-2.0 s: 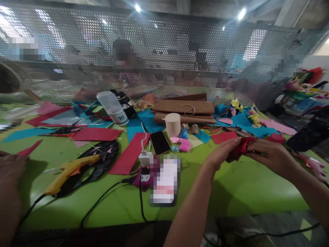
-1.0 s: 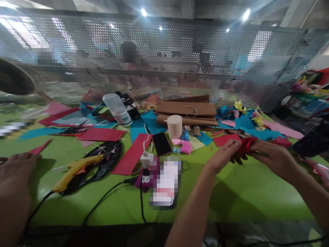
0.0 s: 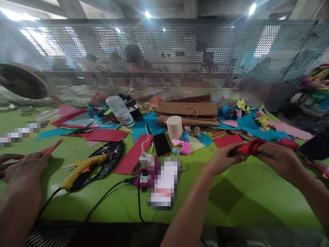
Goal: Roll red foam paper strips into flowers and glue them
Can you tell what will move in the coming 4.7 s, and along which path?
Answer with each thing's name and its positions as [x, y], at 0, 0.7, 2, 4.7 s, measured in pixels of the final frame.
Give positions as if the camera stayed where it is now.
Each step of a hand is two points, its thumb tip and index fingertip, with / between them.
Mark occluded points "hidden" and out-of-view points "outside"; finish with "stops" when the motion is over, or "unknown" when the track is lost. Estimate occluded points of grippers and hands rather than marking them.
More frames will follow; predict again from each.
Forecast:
red foam paper flower: [250, 148] [248, 148] [242, 146] [241, 143]
pink hot glue gun: [321, 168] [321, 168] [321, 168] [293, 154]
left hand: [249, 160]/[246, 145] [248, 157]/[246, 146] [251, 161]/[245, 151] [240, 147]/[242, 145]
right hand: [255, 154]/[251, 153] [252, 155]/[249, 153] [244, 150]/[243, 149] [287, 162]/[279, 165]

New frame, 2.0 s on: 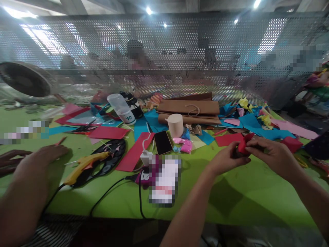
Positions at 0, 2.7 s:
pink hot glue gun: [322, 167] [298, 154]
left hand: [253, 160]/[247, 150] [242, 146]/[244, 144]
right hand: [246, 149]/[245, 148] [291, 162]/[282, 164]

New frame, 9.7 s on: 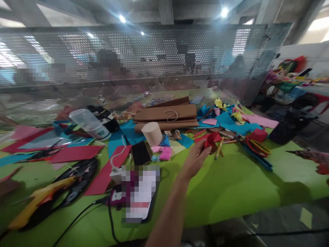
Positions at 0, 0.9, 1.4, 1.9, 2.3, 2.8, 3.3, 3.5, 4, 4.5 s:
red foam paper flower: [212, 141] [213, 144] [213, 144] [213, 145] [212, 146] [212, 147] stops
left hand: [210, 147]/[214, 143] [212, 149]/[215, 144] [214, 148]/[218, 142] [214, 147]/[217, 148] [212, 146]/[216, 149] [210, 146]/[214, 150] [208, 144]/[210, 155] [207, 143]/[209, 156] stops

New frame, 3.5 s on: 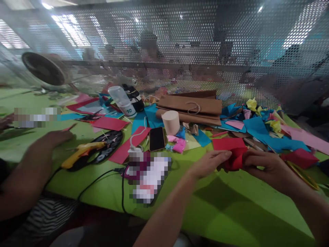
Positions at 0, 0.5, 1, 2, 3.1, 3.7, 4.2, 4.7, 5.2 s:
left hand: [232, 151]/[229, 165] [232, 150]/[226, 166] [234, 152]/[227, 166] [232, 152]/[235, 153] [235, 153]/[238, 161] [235, 153]/[238, 162] [236, 151]/[232, 165] [236, 152]/[234, 163] [236, 154]/[235, 157]
right hand: [243, 166]/[243, 171] [239, 171]/[236, 170] [238, 170]/[234, 171] [241, 162]/[238, 159] [238, 166]/[233, 167] [238, 166]/[233, 168] [237, 170]/[237, 173] [237, 168]/[234, 167] [236, 163]/[241, 163]

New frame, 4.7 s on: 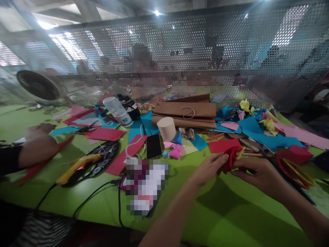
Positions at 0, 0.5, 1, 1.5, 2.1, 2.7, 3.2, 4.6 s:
red foam paper flower: [230, 158] [231, 157] [230, 154] [233, 156] [230, 160] [229, 158] [230, 158] [226, 164]
left hand: [230, 154]/[230, 165] [230, 156]/[231, 159] [229, 155]/[232, 156] [231, 157]/[234, 158] [229, 154]/[228, 168] [229, 153]/[228, 166] [229, 155]/[231, 158] [224, 154]/[230, 156]
right hand: [233, 170]/[230, 169] [232, 165]/[236, 165] [235, 165]/[231, 162] [230, 168]/[228, 171] [235, 172]/[231, 172] [233, 170]/[229, 167] [232, 168]/[233, 163] [238, 167]/[233, 168]

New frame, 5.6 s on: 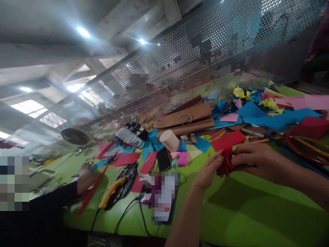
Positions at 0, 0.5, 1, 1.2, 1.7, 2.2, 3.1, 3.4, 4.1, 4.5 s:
red foam paper flower: [226, 162] [226, 162] [227, 161] [227, 161] [232, 163] [239, 166] [228, 154] [227, 154] [223, 153] [224, 154]
left hand: [223, 156]/[230, 153] [223, 157]/[231, 153] [222, 158]/[227, 154] [221, 159]/[227, 156] [232, 167]/[230, 159] [239, 171]/[234, 160] [225, 154]/[228, 152] [224, 153]/[227, 150] [219, 150]/[223, 149] [221, 152]/[226, 152]
right hand: [235, 165]/[232, 168] [234, 166]/[232, 168] [238, 163]/[234, 163] [236, 163]/[234, 166] [235, 160]/[234, 159] [244, 164]/[241, 166] [234, 156]/[234, 159] [234, 154]/[236, 157] [237, 157]/[230, 159] [237, 157]/[231, 159]

